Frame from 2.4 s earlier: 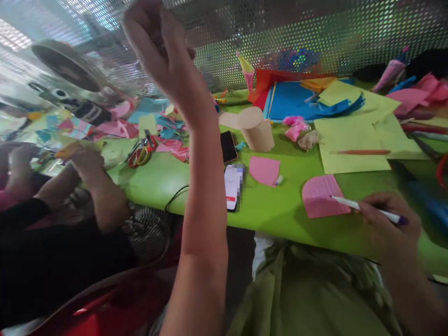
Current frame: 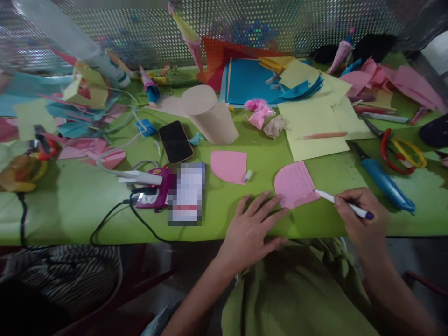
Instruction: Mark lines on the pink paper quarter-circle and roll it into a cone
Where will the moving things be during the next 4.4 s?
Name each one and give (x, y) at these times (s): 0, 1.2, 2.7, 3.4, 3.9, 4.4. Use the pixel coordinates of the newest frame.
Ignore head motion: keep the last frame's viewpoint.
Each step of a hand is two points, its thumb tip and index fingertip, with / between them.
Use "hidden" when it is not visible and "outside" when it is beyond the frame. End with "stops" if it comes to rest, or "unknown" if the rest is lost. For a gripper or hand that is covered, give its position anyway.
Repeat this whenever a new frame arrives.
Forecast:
white marker with purple end: (344, 203) (326, 205) (358, 221) (313, 217) (314, 216) (320, 216)
left hand: (285, 237)/(287, 210) (285, 238)/(286, 212) (288, 244)/(289, 212) stops
right hand: (335, 198)/(339, 202) (318, 201)/(320, 203) (348, 217)/(351, 223) (304, 212)/(306, 216) (305, 212)/(308, 216) (310, 210)/(312, 214)

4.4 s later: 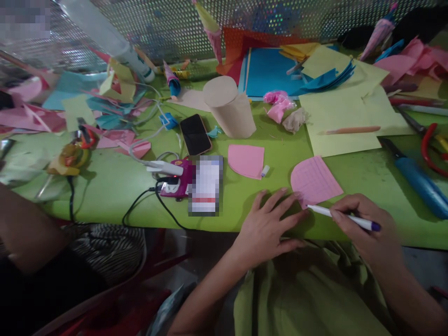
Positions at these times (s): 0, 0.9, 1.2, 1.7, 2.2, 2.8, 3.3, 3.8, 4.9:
white marker with purple end: (344, 217) (347, 212) (361, 208) (378, 204) (417, 195) (416, 191) (384, 190) (366, 194) (352, 200)
small white marker cap: (265, 171) (265, 171) (265, 171) (265, 171) (265, 171) hidden hidden (295, 179) (332, 196)
left hand: (304, 247)/(307, 211) (306, 246)/(306, 211) (305, 245)/(305, 211) (305, 243)/(306, 211) (306, 243)/(307, 208) (288, 162)/(289, 151) (264, 172)/(261, 167) (305, 179)/(300, 176) (336, 195)/(318, 190)
right hand: (332, 211)/(334, 215) (337, 207)/(338, 211) (350, 201)/(352, 207) (367, 197)/(370, 202) (399, 195)/(399, 189) (401, 193)/(403, 176) (376, 196)/(376, 179) (371, 204)/(353, 187) (356, 198)/(338, 193)

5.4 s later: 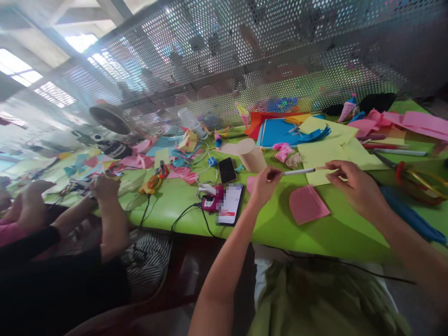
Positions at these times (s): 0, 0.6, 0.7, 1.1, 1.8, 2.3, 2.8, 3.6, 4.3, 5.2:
pink paper quarter-circle with drawn lines: (308, 204) (308, 205) (308, 205) (312, 170) (311, 167) (304, 165) (324, 155) (315, 170) (308, 177) (307, 165)
white marker with purple end: (305, 171) (279, 173) stops
small white marker cap: (286, 174) (274, 178) stops
left hand: (283, 176)/(283, 176) (297, 191)/(295, 189) (298, 194)/(296, 193) (297, 165)/(292, 166) (304, 166)/(300, 162) (299, 165)/(294, 162) (294, 158)/(300, 168) (311, 171)/(310, 168) (300, 172)/(296, 158) (295, 158)/(302, 155)
right hand: (324, 177)/(321, 170) (310, 190)/(310, 188) (311, 188)/(309, 185) (319, 168)/(318, 162) (331, 167)/(319, 161) (321, 171)/(310, 166) (333, 159)/(332, 156) (323, 165)/(328, 163) (323, 179)/(316, 174) (316, 172)/(316, 171)

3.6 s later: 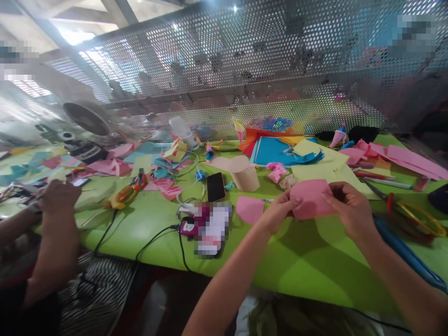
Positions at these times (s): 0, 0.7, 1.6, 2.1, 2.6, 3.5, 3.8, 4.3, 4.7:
pink paper quarter-circle with drawn lines: (312, 199) (305, 206) (303, 193) (306, 196) (307, 196) (304, 195) (307, 192) stops
left hand: (308, 199)/(306, 194) (296, 198)/(291, 182) (291, 183)/(298, 180) (304, 196)/(306, 195) (304, 193)/(309, 198) (299, 198)/(298, 186) (297, 192)/(301, 191) (300, 196)/(299, 190) (303, 197)/(304, 189)
right hand: (320, 193)/(324, 191) (320, 209)/(313, 203) (313, 200)/(312, 200) (314, 204)/(310, 204) (312, 202)/(311, 202) (316, 207)/(310, 203) (318, 199)/(318, 200) (314, 207)/(309, 202) (313, 203)/(312, 203)

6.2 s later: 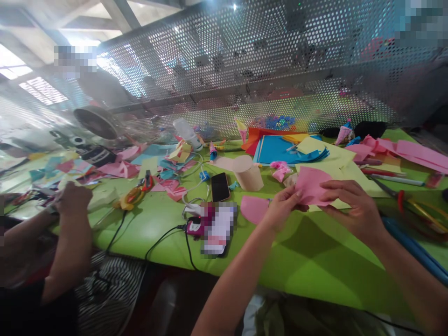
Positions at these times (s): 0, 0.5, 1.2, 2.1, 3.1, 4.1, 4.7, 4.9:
pink paper quarter-circle with drawn lines: (313, 186) (323, 209) (327, 211) (312, 191) (315, 193) (321, 193) (324, 191) (324, 191)
left hand: (306, 191)/(306, 192) (309, 203)/(313, 198) (313, 198)/(317, 202) (307, 191)/(304, 195) (315, 199)/(317, 193) (310, 198)/(319, 195) (316, 201)/(320, 188) (316, 200)/(320, 187)
right hand: (324, 203)/(321, 198) (327, 196)/(326, 190) (334, 193)/(331, 193) (320, 201)/(316, 200) (316, 202)/(315, 202) (326, 193)/(328, 192) (326, 194)/(331, 195) (326, 193)/(335, 194)

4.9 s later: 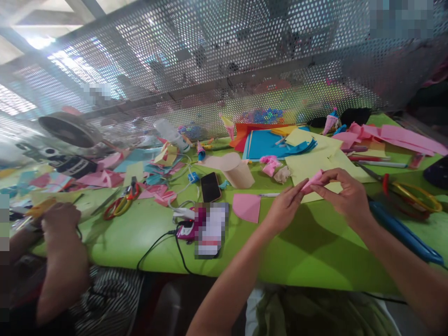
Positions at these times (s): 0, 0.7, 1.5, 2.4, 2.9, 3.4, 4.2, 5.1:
pink paper quarter-circle with drawn lines: (312, 182) (316, 181) (316, 181) (316, 180) (318, 178) (318, 179) (310, 186) (311, 194)
left hand: (304, 192)/(309, 179) (302, 192)/(307, 178) (300, 192)/(298, 198) (300, 189)/(299, 197) (299, 189)/(295, 190) (303, 192)/(298, 186) (300, 191)/(297, 193) (295, 195)/(294, 190)
right hand: (313, 184)/(322, 185) (315, 182)/(313, 186) (320, 179)/(323, 185) (322, 177)/(324, 183) (325, 175)/(326, 180) (323, 177)/(323, 178) (318, 185)/(321, 186) (317, 187)/(323, 187)

